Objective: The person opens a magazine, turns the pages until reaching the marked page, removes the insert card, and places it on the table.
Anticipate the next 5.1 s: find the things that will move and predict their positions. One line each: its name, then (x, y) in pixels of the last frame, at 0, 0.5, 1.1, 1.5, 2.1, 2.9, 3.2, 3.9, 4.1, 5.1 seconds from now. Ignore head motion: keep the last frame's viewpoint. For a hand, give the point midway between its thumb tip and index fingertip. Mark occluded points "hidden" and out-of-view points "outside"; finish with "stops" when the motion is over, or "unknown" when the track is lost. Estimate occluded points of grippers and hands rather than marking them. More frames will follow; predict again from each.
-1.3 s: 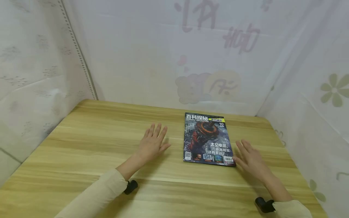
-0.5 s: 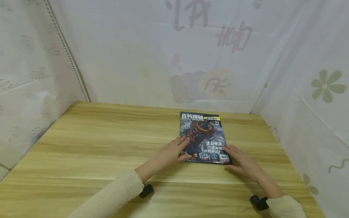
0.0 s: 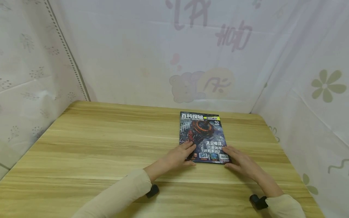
science magazine: (203, 136) (203, 136) (203, 135) (204, 135) (203, 135) (204, 135) (204, 135) (203, 136) (203, 136) (194, 134)
left hand: (191, 156) (193, 155) (194, 155) (196, 155) (194, 154) (194, 153) (195, 152) (197, 153) (196, 154) (173, 146)
right hand: (221, 158) (221, 158) (224, 157) (225, 155) (227, 150) (225, 154) (221, 160) stops

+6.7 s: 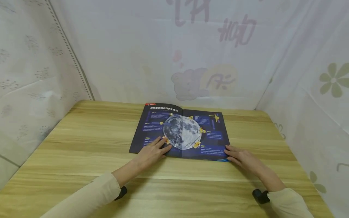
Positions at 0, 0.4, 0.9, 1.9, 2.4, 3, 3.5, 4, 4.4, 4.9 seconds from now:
left hand: (164, 152) (164, 153) (164, 151) (165, 150) (166, 149) (170, 147) (184, 149) (199, 151) (202, 147) (200, 146)
right hand: (224, 156) (223, 156) (224, 156) (225, 157) (227, 155) (227, 150) (226, 148) (225, 145) (224, 145) (227, 141)

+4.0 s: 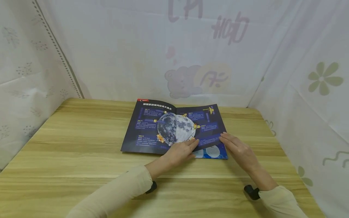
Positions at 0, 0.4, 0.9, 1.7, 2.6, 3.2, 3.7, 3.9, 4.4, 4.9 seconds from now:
left hand: (193, 149) (197, 145) (194, 144) (186, 141) (161, 141) (131, 129) (128, 131) (133, 135) (139, 140) (144, 142)
right hand: (219, 143) (219, 142) (222, 138) (214, 155) stops

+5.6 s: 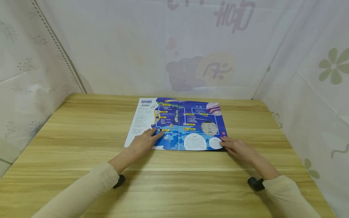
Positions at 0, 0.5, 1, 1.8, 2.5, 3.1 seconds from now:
left hand: (154, 137) (158, 137) (168, 134) (198, 138) (196, 132) (186, 127)
right hand: (220, 147) (222, 146) (222, 139) (218, 133) (223, 128) (216, 148)

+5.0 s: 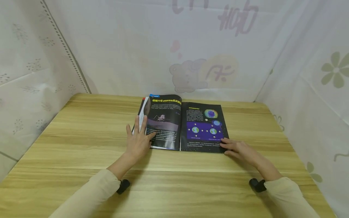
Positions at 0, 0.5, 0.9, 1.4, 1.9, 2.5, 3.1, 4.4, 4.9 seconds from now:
left hand: (148, 139) (146, 140) (142, 142) (144, 139) (152, 138) (158, 136) (178, 138) (202, 140) (203, 140)
right hand: (220, 150) (220, 149) (220, 149) (220, 148) (220, 148) (223, 147) (223, 144) (222, 139) (224, 138)

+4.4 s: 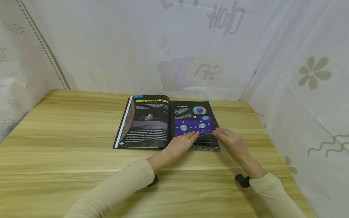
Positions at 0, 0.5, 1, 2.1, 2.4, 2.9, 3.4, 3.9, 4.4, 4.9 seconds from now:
left hand: (191, 138) (191, 138) (190, 135) (174, 133) (165, 128) (142, 140) (139, 145) (142, 139) (142, 138) (155, 134)
right hand: (211, 136) (212, 135) (213, 137) (209, 148) (209, 147) (209, 147) (209, 147) (210, 145) stops

